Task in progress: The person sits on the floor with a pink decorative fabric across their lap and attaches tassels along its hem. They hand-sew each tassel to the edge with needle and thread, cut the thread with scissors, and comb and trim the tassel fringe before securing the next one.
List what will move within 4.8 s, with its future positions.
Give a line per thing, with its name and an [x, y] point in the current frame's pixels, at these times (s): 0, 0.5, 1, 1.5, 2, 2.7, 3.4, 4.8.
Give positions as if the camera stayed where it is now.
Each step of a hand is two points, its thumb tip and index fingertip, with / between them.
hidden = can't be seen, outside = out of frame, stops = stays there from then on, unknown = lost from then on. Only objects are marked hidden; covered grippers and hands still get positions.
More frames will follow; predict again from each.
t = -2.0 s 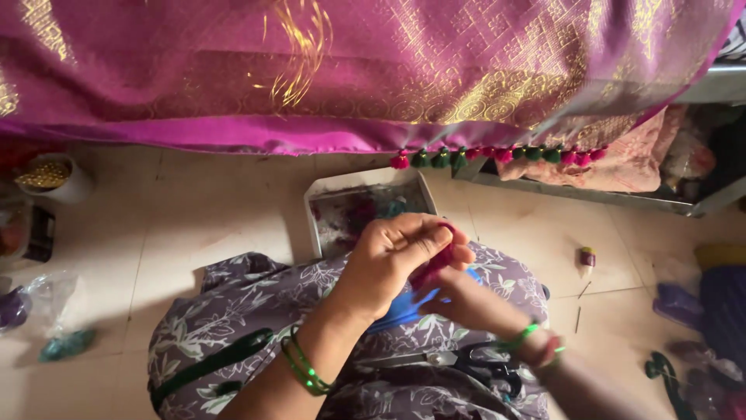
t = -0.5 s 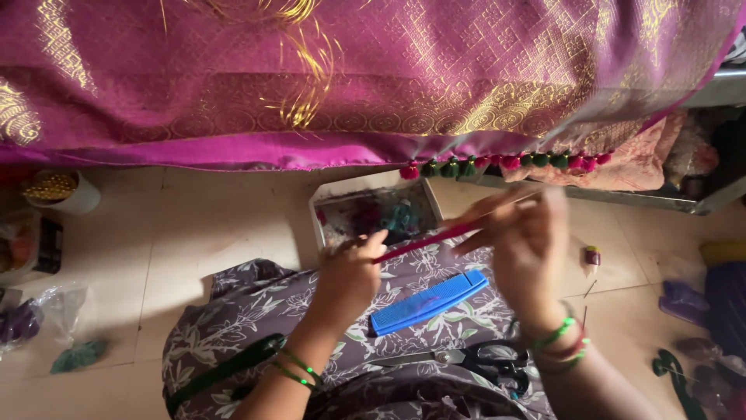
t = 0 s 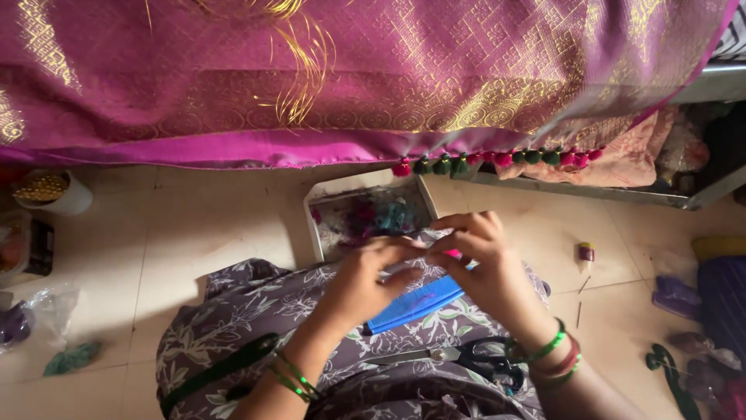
pink silk thread bundle with needle: [452, 252] [405, 292] [361, 253] [455, 264] [521, 272] [519, 281] [504, 280] [491, 281]
blue plastic comb: [420, 303] [420, 303] [424, 306] [512, 329] [615, 288] [503, 268] [508, 252] [505, 247]
left hand: [415, 270]/[416, 249] [414, 279]/[419, 274] [364, 236]/[367, 230] [424, 253]/[429, 245] [465, 256]/[472, 256] [470, 288]/[475, 295] [457, 282]/[460, 288] [452, 285]/[453, 291]
right hand: [440, 254]/[440, 248] [439, 265]/[439, 255] [447, 316]/[435, 282] [457, 262]/[437, 249] [584, 274]/[570, 278] [555, 292]/[550, 279] [549, 293]/[546, 278] [540, 289]/[543, 272]

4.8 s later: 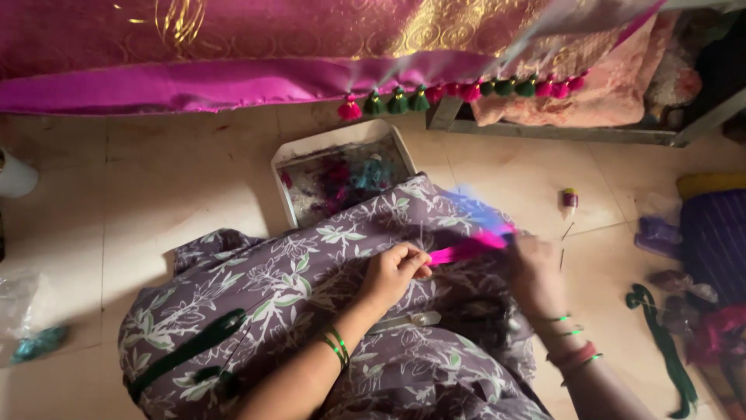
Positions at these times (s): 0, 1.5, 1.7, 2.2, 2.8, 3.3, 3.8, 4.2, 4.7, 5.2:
pink silk thread bundle with needle: [464, 249] [377, 227] [402, 183] [503, 163] [393, 189] [342, 187] [352, 187] hidden hidden hidden
blue plastic comb: [478, 212] [371, 302] stops
black-handled scissors: [436, 318] [436, 318] [436, 318] [436, 318] [436, 318] [436, 318] [436, 318] [436, 318] [472, 319] [548, 259]
pink and gold tasseled fabric: [321, 29] [321, 29] [321, 29] [322, 31] [329, 25] [332, 38] [342, 28] [326, 22] [326, 28] [323, 31]
left hand: [423, 256]/[426, 262] [403, 226]/[395, 205] [398, 220]/[396, 225] [354, 117]/[367, 109] [353, 121]/[347, 133] [337, 145]/[345, 144] [351, 140]/[366, 144] [343, 124]/[347, 123] [359, 108]/[364, 108] [373, 123]/[364, 137]
right hand: [515, 254]/[518, 235] [405, 220]/[401, 213] [457, 138]/[452, 136] [543, 104]/[524, 112] [405, 169]/[404, 164] [378, 165]/[369, 165] [376, 171]/[370, 172] [458, 314]/[445, 287] [515, 342]/[500, 319] [581, 298]/[563, 277]

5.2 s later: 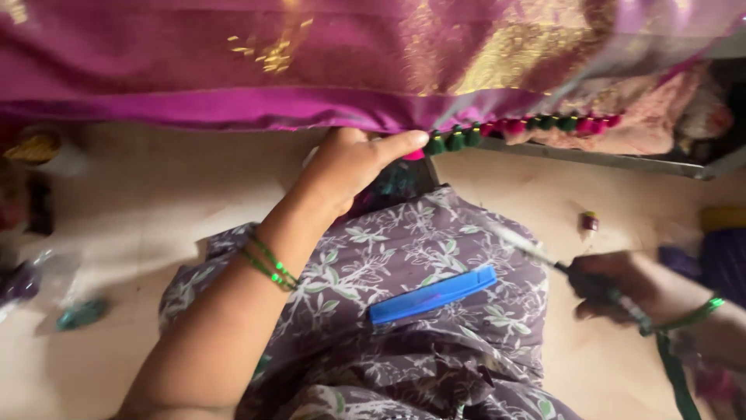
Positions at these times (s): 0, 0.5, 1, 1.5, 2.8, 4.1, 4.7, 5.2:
pink silk thread bundle with needle: hidden [320, 228] [326, 236] hidden [498, 179] [386, 194] [392, 184] [398, 171]
black-handled scissors: [565, 270] [547, 211] [536, 229] [484, 316] [464, 307] stops
pink and gold tasseled fabric: [385, 61] [380, 68] [382, 64] [387, 49] [387, 49] [388, 63] [390, 63] [401, 64]
left hand: [420, 140]/[410, 151] [421, 157]/[419, 162] [415, 157]/[408, 162] [395, 190]/[415, 191] [382, 197]/[375, 194] [394, 156]/[403, 159] [402, 146]/[413, 170] [412, 138]/[421, 166]
right hand: [592, 309]/[577, 288] [587, 259]/[579, 238] [559, 281]/[562, 250] [507, 315]/[490, 303] [589, 125]/[587, 128] [417, 170]/[411, 168] [418, 169]/[414, 162] [439, 129]/[448, 125]

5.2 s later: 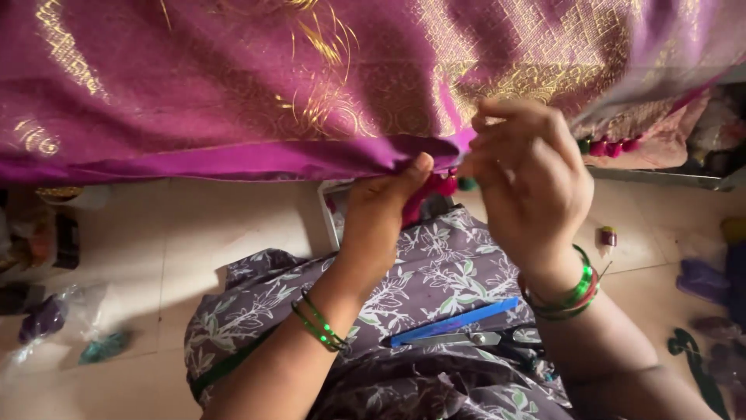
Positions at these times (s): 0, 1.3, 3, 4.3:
pink silk thread bundle with needle: [417, 201] [435, 183] hidden [415, 225]
pink and gold tasseled fabric: [414, 93] [411, 99] [395, 96] [408, 96]
left hand: [427, 164]/[437, 191] [424, 161]/[442, 177] [421, 180]/[417, 170] [417, 179]/[416, 188]
right hand: [456, 158]/[466, 154] [481, 129]/[483, 133] unknown

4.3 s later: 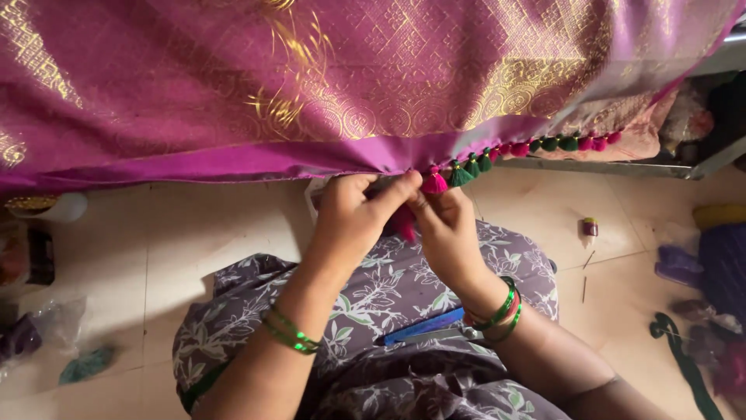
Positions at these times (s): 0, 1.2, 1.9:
pink silk thread bundle with needle: [403, 222] [424, 217] [440, 216]
left hand: [405, 175]/[404, 185] [411, 162]/[410, 166] [400, 193]/[408, 174]
right hand: [410, 192]/[404, 194] [437, 217]/[421, 238] [456, 228]/[434, 242]

